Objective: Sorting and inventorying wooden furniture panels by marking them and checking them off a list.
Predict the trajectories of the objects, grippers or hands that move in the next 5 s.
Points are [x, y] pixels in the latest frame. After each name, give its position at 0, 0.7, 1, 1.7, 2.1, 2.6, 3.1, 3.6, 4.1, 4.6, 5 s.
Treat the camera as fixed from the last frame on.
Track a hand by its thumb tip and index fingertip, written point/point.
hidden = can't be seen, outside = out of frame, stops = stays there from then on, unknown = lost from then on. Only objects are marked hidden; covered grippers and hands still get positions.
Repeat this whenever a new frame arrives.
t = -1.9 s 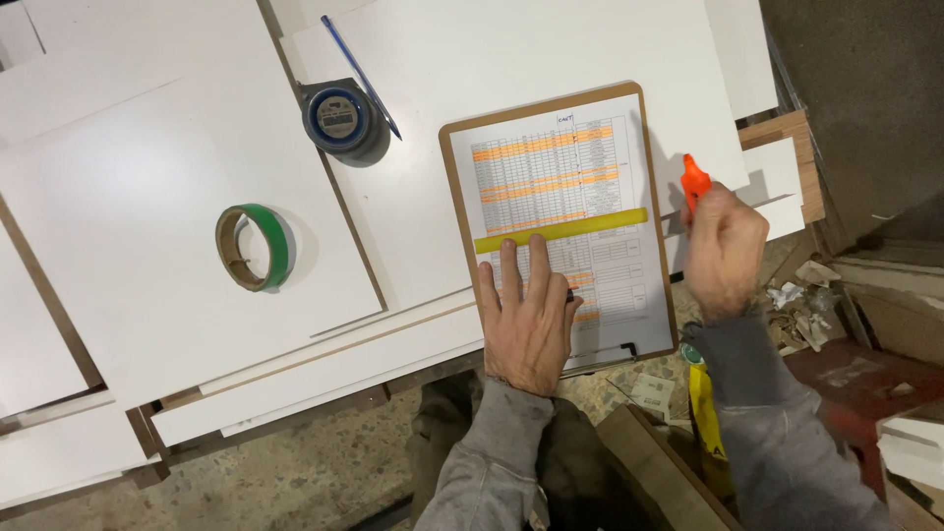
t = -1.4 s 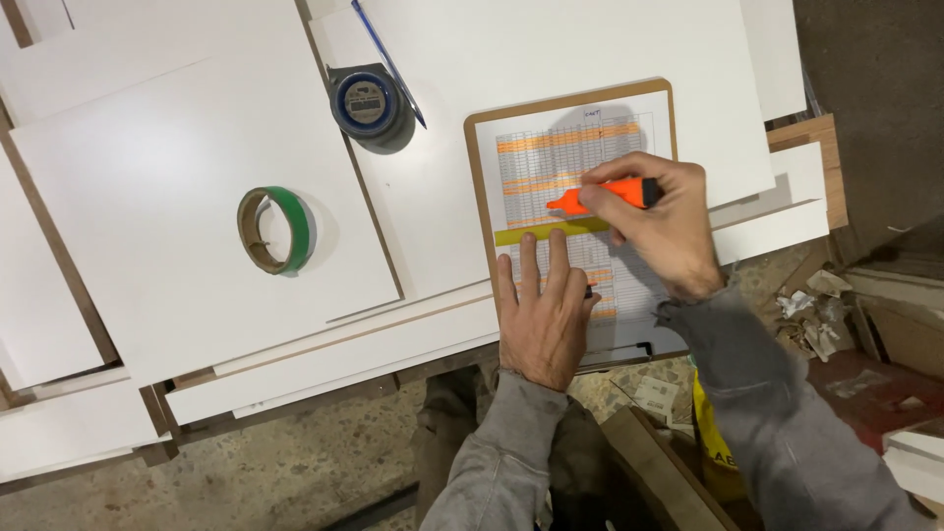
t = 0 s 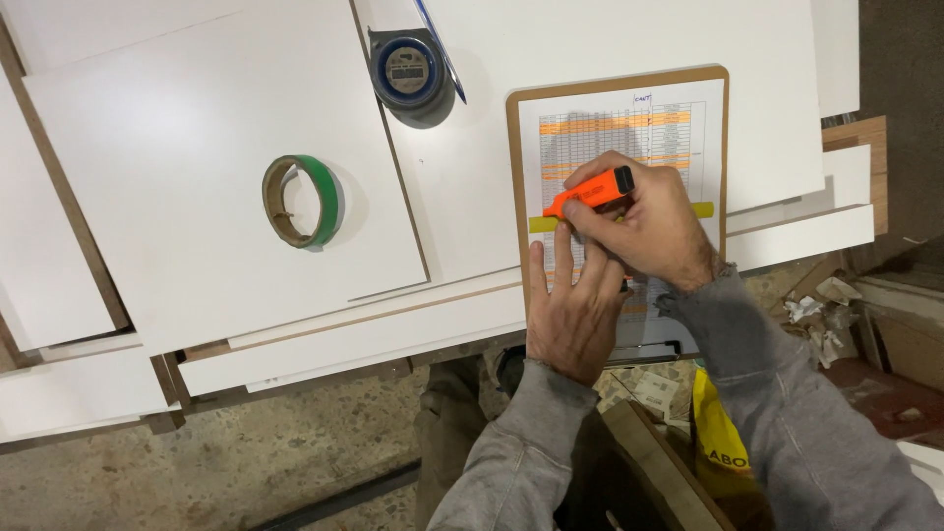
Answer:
orange highlighter: [593, 192] [603, 193] [616, 190] [652, 186] [687, 183] [707, 181] [707, 180] [735, 168] [731, 169] [714, 177] [708, 178]
right hand: [569, 210]/[573, 192] [580, 211]/[586, 193] [589, 207]/[597, 187] [625, 207]/[635, 185] [658, 203]/[668, 183] [679, 198]/[691, 178] [679, 197]/[689, 177] [708, 182]/[717, 164] [703, 185]/[711, 166] [686, 195]/[694, 174] [678, 196]/[686, 176]

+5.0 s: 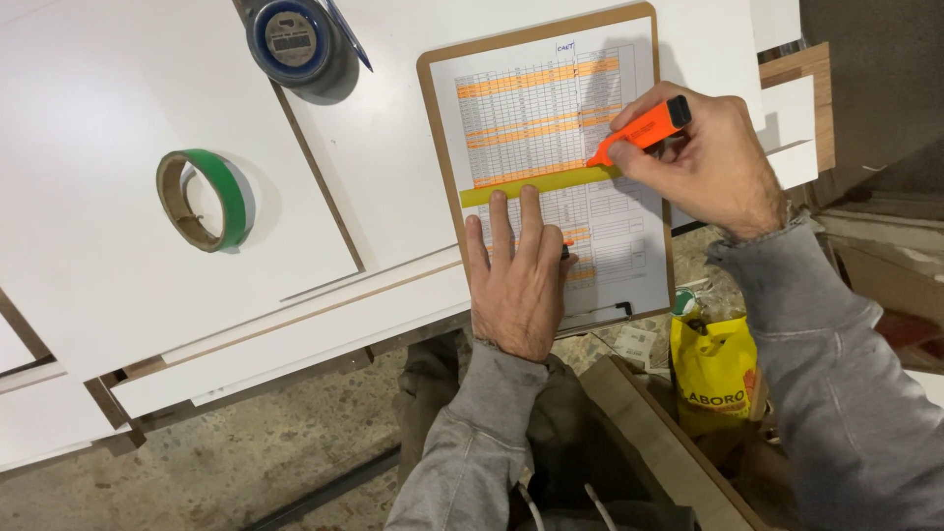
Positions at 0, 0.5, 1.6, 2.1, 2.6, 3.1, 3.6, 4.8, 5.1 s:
orange highlighter: [643, 130] [671, 125] [697, 119] [689, 116] [677, 118] [649, 126] [656, 127] [657, 127] [634, 132]
right hand: [613, 152]/[622, 130] [638, 148]/[653, 128] [681, 119]/[676, 114] [673, 119]/[666, 111] [656, 126]/[654, 113] [625, 145]/[626, 126] [628, 148]/[636, 129] [626, 151]/[632, 129] [606, 154]/[611, 132]

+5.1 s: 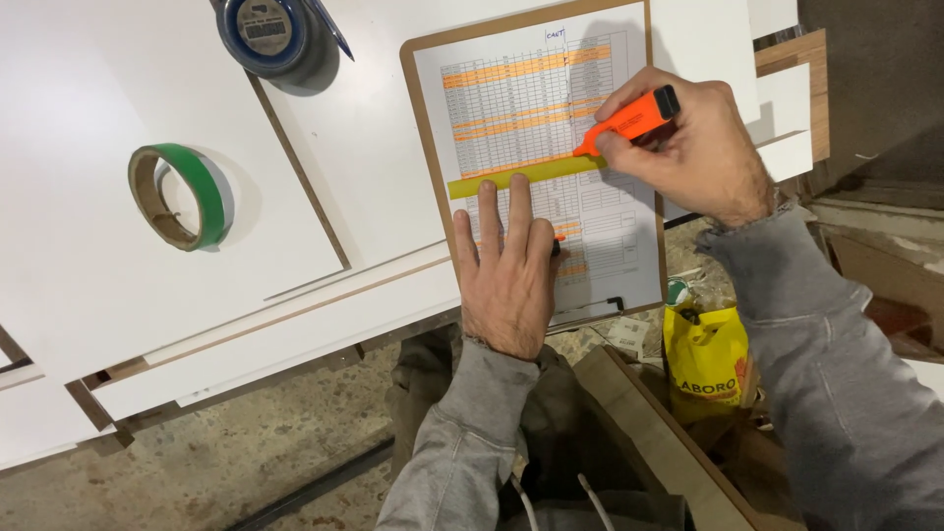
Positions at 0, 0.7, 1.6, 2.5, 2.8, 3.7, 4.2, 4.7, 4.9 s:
orange highlighter: [630, 121] [666, 117] [685, 326] [625, 368] [606, 392] [765, 358] [668, 212] [680, 186] [681, 186]
black highlighter cap: [556, 246] [556, 246] [565, 328] [563, 383] [548, 402] [544, 368] [582, 270] [592, 250] [591, 251]
yellow ruler strip: [544, 171] [544, 171] [544, 171] [544, 171] [544, 171] [544, 171] [536, 198] [549, 184] [550, 184]
left hand: [562, 248]/[535, 231] [564, 254]/[535, 232] [566, 330]/[554, 314] [573, 407]/[565, 368] [561, 440]/[553, 380] [562, 393]/[511, 378] [602, 299]/[559, 262] [607, 273]/[572, 243] [600, 272]/[574, 244]
right hand: [601, 144]/[606, 121] [646, 127]/[646, 111] [685, 329]/[676, 310] [612, 364]/[604, 347] [587, 380]/[583, 362] [766, 356]/[746, 353] [645, 239]/[648, 209] [653, 206]/[658, 177] [656, 205]/[659, 175]

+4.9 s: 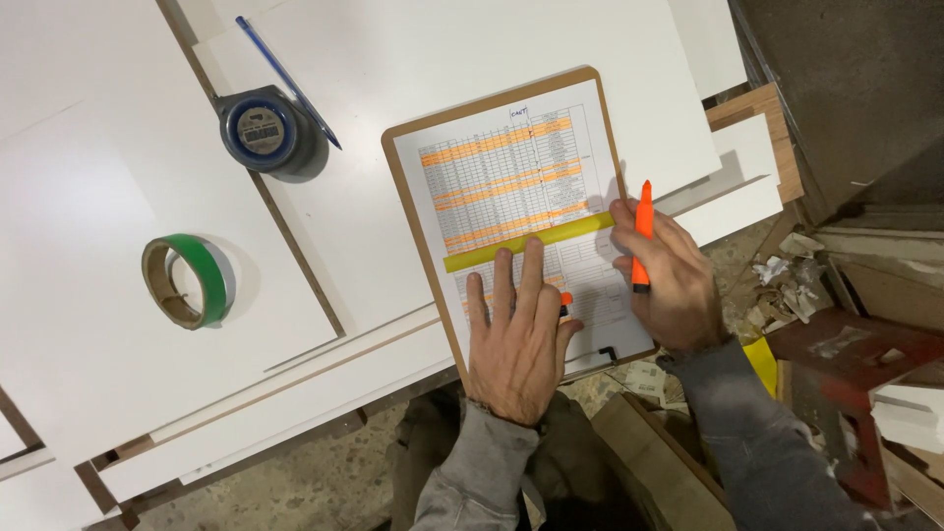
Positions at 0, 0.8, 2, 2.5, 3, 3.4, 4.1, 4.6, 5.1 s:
orange highlighter: [643, 237] [646, 236] [616, 191] [613, 192] [628, 188] [642, 182] [715, 173] [770, 455] outside
black highlighter cap: [565, 305] [566, 305] [568, 300] [570, 300] [569, 300] [568, 300] [567, 299] [597, 456] outside
left hand: [577, 326]/[548, 299] [574, 327]/[546, 304] [572, 322]/[546, 295] [570, 320]/[546, 293] [570, 321]/[543, 294] [570, 321]/[544, 294] [567, 316]/[541, 294] [622, 528]/[592, 493] outside
right hand: [624, 257]/[618, 230] [626, 255]/[619, 223] [581, 215]/[578, 201] [579, 215]/[579, 198] [593, 211]/[592, 195] [604, 206]/[603, 191] [669, 185]/[664, 174] [793, 513]/[745, 449] outside

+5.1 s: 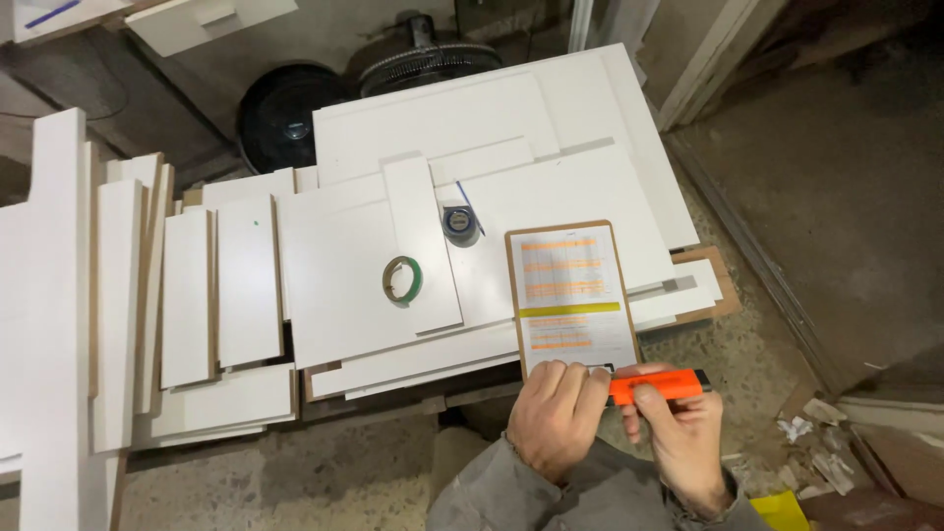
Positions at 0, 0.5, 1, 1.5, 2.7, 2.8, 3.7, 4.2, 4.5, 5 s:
orange highlighter: [658, 386] [557, 325] [499, 262] stops
black highlighter cap: [611, 394] [541, 358] [498, 284] stops
narrow white chipboard panel: [422, 240] [422, 240] [422, 245] [427, 241] [347, 322] [350, 321] [329, 300] [233, 239] [237, 197] [312, 223]
stack of narrow white chipboard panels: [187, 298] [187, 298] [187, 298] [187, 298] [194, 289] [199, 289] [173, 299] [154, 245] [160, 226] [301, 274]
left hand: [598, 389]/[598, 371] [516, 382]/[512, 346] [342, 405]/[339, 398] [252, 397]/[226, 385] [241, 361]/[176, 339] [245, 363]/[182, 340] [190, 354]/[224, 370] [144, 382]/[185, 335] [153, 365]/[189, 285] [293, 330]/[213, 257]
right hand: [641, 385]/[627, 373] [542, 321]/[552, 339] [437, 316]/[480, 287] [434, 316]/[476, 279] [382, 415]/[396, 388] [381, 417]/[398, 389] [363, 391]/[376, 372] [278, 385]/[283, 323] [278, 355]/[294, 279] [287, 318]/[299, 278]

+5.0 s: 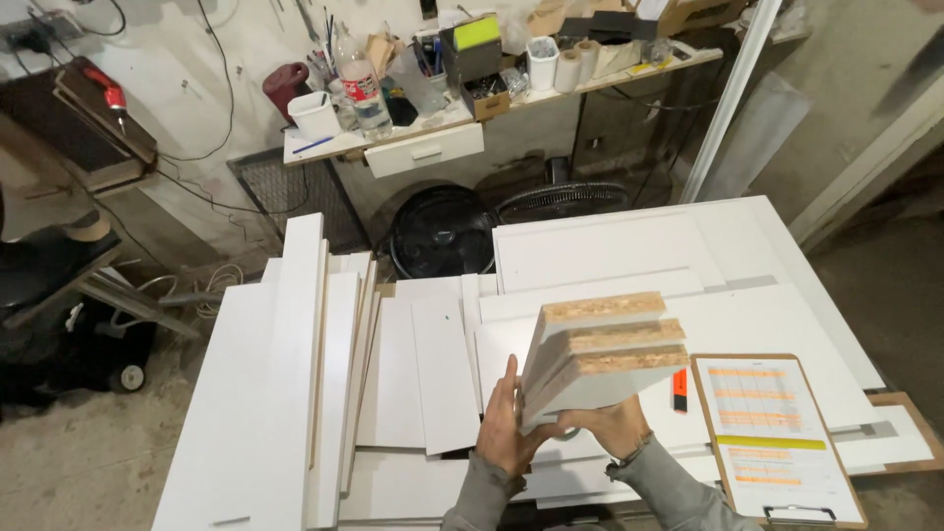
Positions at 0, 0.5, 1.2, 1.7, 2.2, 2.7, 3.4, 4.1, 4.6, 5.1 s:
narrow white chipboard panel: [587, 336] [629, 315] [654, 241] [554, 303] [548, 315] [526, 308] outside outside outside outside
stack of narrow white chipboard panels: [590, 381] [644, 335] [689, 305] [564, 330] [553, 331] [533, 326] outside outside outside outside
left hand: [565, 431]/[511, 357] [528, 459]/[534, 360] [576, 425]/[524, 310] [565, 354]/[520, 316] [553, 346]/[520, 306] [520, 335]/[492, 323] outside outside outside outside
right hand: [560, 419]/[566, 382] [689, 310]/[634, 296] [644, 346]/[647, 336] [550, 362]/[548, 330] [545, 366]/[547, 330] [530, 370]/[528, 338] outside outside outside outside

